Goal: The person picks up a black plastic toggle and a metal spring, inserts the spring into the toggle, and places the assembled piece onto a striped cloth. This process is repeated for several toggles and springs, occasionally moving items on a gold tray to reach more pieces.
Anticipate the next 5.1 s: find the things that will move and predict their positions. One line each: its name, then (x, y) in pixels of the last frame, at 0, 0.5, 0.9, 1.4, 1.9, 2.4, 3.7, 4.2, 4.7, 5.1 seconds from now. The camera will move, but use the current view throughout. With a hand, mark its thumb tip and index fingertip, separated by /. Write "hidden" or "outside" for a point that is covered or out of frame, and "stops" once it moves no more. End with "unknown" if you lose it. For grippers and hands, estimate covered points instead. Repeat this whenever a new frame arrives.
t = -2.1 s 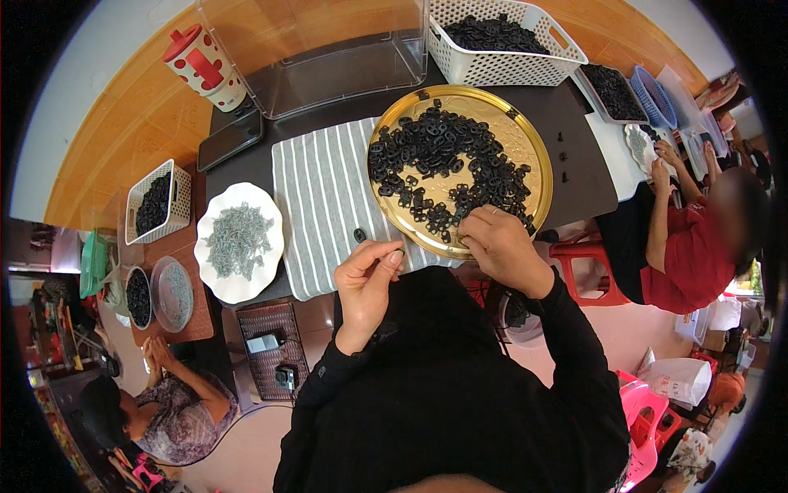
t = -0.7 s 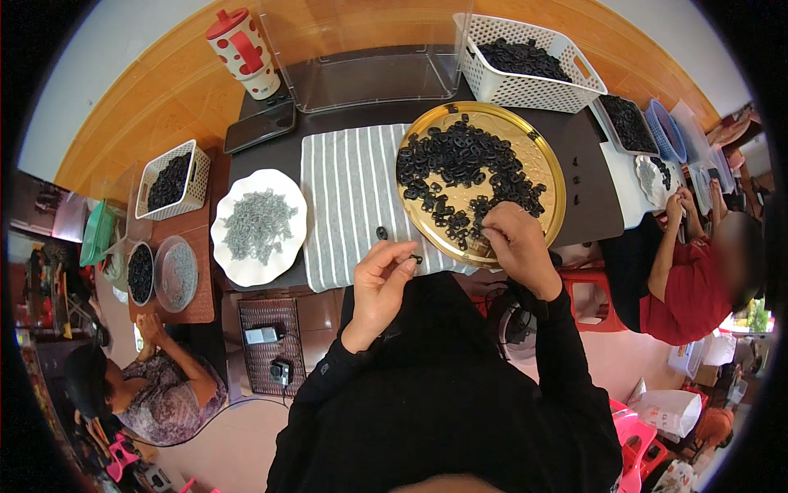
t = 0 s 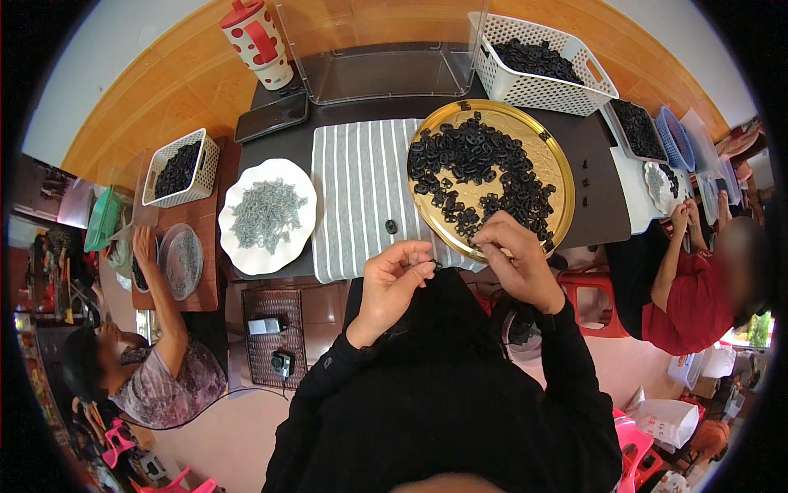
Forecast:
black oval plastic toggle shell: (390, 227) (390, 227) (390, 227) (390, 227) (390, 227) (390, 227) (387, 243) (391, 248) (396, 254) (395, 254)
small black toggle insert: (436, 264) (423, 268) (416, 262) (412, 267) (372, 264) (377, 257) (405, 256) stops
left hand: (428, 265)/(429, 245) (418, 265)/(419, 249) (408, 262)/(410, 245) (406, 267)/(407, 250) (366, 266)/(364, 249) (368, 261)/(363, 245) (379, 250)/(382, 229) (380, 251)/(389, 237) (387, 254)/(395, 238) (389, 254)/(397, 238)
right hand: (488, 250)/(480, 243) (431, 265)/(422, 262) (425, 256)/(421, 254) (420, 261)/(418, 259) (405, 246)/(402, 233) (391, 262)/(385, 250) (413, 253)/(409, 244) stops

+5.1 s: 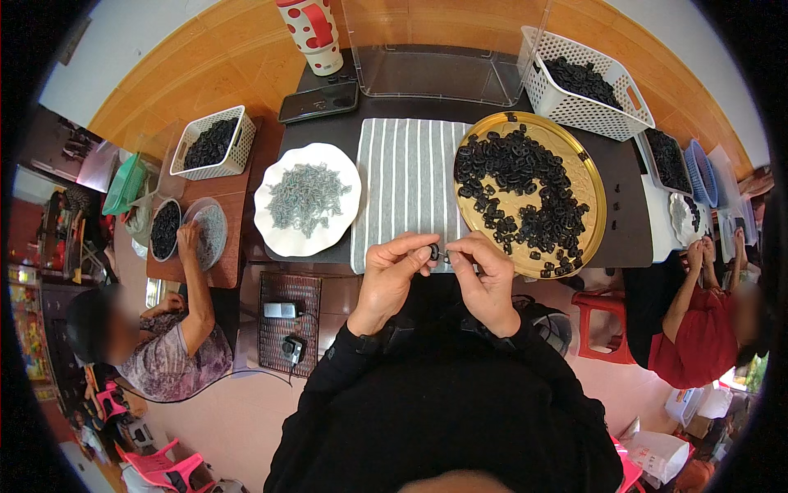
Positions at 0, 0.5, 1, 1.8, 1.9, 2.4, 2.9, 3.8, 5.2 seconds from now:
black oval plastic toggle shell: (433, 251) (436, 248) (436, 248) (437, 254) (438, 254) (439, 262) (445, 270) (440, 262) (436, 261)
left hand: (428, 251)/(438, 236) (430, 253)/(432, 233) (437, 263)/(435, 237) (441, 267)/(440, 245) (440, 267)/(440, 245) (438, 270)/(440, 250) (447, 279)/(447, 256) (440, 274)/(445, 244) (437, 274)/(439, 246)
right hand: (454, 253)/(451, 246) (447, 250)/(445, 243) (450, 251)/(448, 240) (449, 260)/(447, 245) (448, 260)/(447, 246) (448, 267)/(447, 258) (451, 273)/(454, 263) (449, 265)/(446, 259) (444, 269)/(442, 259)

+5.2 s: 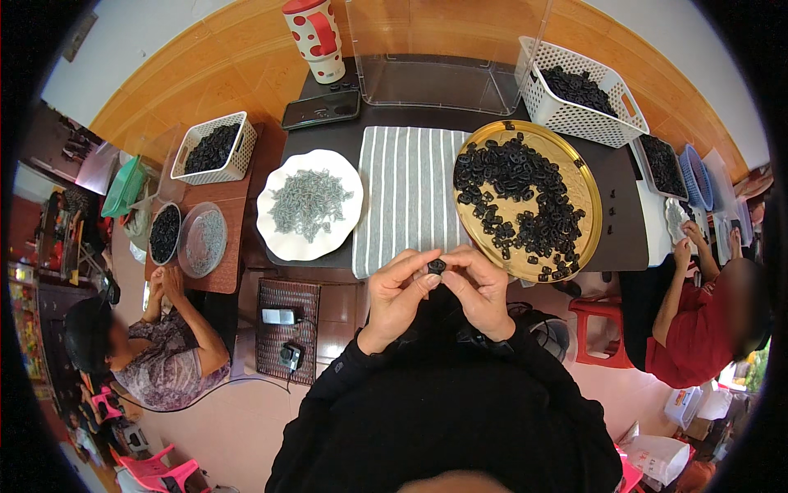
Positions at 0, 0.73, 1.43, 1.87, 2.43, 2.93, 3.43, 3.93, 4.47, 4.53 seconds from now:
black oval plastic toggle shell: hidden hidden hidden hidden hidden (471, 283) (440, 242) stops
left hand: (437, 279)/(439, 251) (445, 289)/(447, 264) (440, 279)/(441, 252) (438, 281)/(442, 262) (453, 284)/(458, 268) (467, 281)/(473, 272) (436, 244)/(440, 237) (471, 269)/(473, 255) (468, 265)/(471, 264) (465, 263)/(468, 261)
right hand: (445, 273)/(442, 263) (449, 281)/(453, 271) (598, 116)/(589, 109) (530, 204)/(531, 194) (508, 216)/(512, 208) (473, 290)/(480, 284) (516, 262)/(512, 255) (512, 259)/(516, 245) stops

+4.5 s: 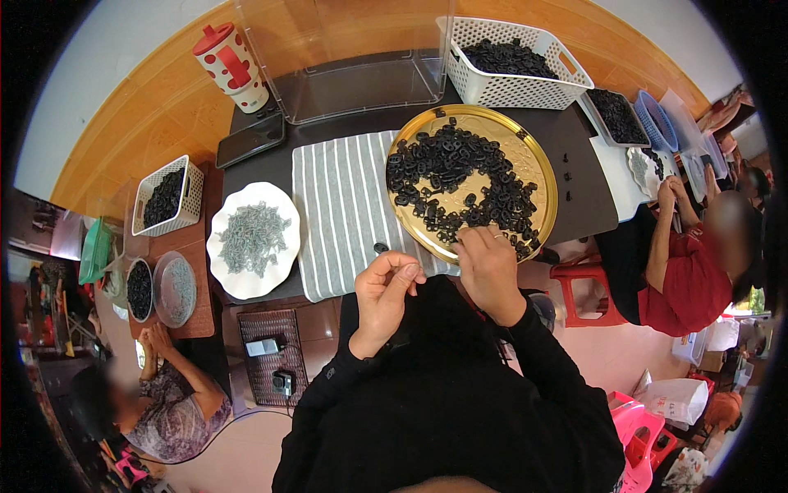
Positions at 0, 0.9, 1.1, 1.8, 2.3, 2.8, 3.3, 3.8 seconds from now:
small black toggle insert: hidden (446, 250) (419, 266) (411, 269) (412, 268) (411, 264) (411, 273) (418, 265)
left hand: (414, 266)/(418, 263) (399, 266)/(396, 250) (404, 270)/(402, 252) (404, 271)/(398, 252) (411, 277)/(403, 245) (407, 268)/(412, 263) (402, 279)/(405, 284) (380, 256)/(379, 242)
right hand: (463, 248)/(464, 238) (452, 252)/(448, 247) (426, 265)/(420, 261) (420, 265)/(415, 261) (419, 264)/(416, 259) (417, 265)/(415, 258) (417, 275)/(417, 268) (425, 264)/(427, 259)

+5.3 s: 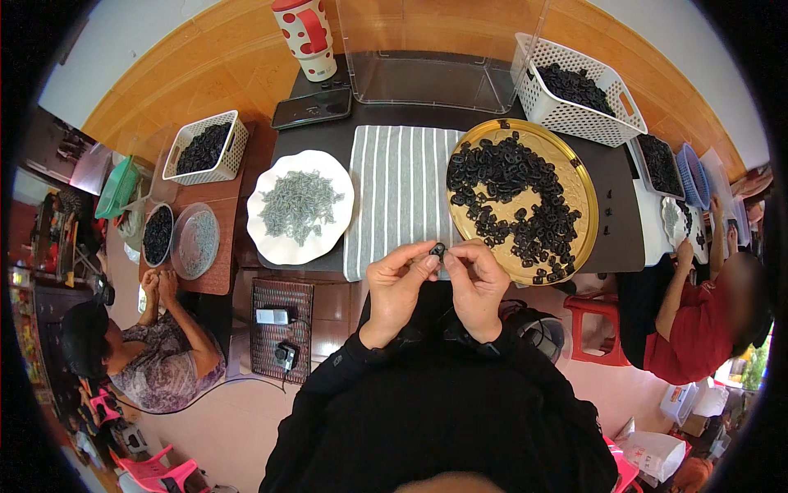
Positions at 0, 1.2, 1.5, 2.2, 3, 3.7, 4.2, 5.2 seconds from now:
black oval plastic toggle shell: (437, 249) (437, 258) (437, 258) (436, 266) (436, 272) (434, 269) (434, 271) hidden
left hand: (434, 261)/(434, 243) (436, 272)/(437, 247) (435, 273)/(433, 249) (435, 278)/(437, 253) (432, 278)/(437, 258) (429, 276)/(437, 254) (428, 275)/(435, 258) (421, 273)/(423, 250)
right hand: (447, 257)/(451, 253) (446, 268)/(445, 251) (445, 268)/(446, 259) (442, 276)/(439, 254) (441, 278)/(440, 264) (438, 276)/(438, 264) (438, 276)/(438, 266) (525, 179)/(518, 169)

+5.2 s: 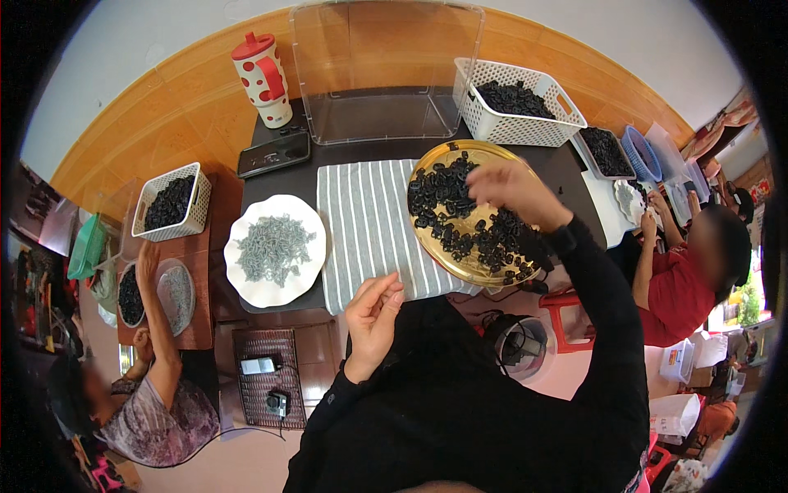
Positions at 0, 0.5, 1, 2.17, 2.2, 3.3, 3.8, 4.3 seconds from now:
black oval plastic toggle shell: hidden hidden hidden hidden hidden (458, 227) (409, 260) (402, 261)
left hand: (399, 295)/(397, 274) (407, 296)/(407, 277) (412, 290)/(415, 277) (453, 253)/(463, 238) (453, 252)/(466, 235) (448, 245)/(458, 233) (405, 264)/(406, 257) (399, 264)/(398, 253)
right hand: (480, 193)/(472, 185) (466, 243)/(468, 237) (655, 458)/(644, 452) (679, 383)/(668, 373) (681, 377)/(670, 366) (648, 433)/(643, 424) (509, 268)/(507, 259) (548, 226)/(548, 215)

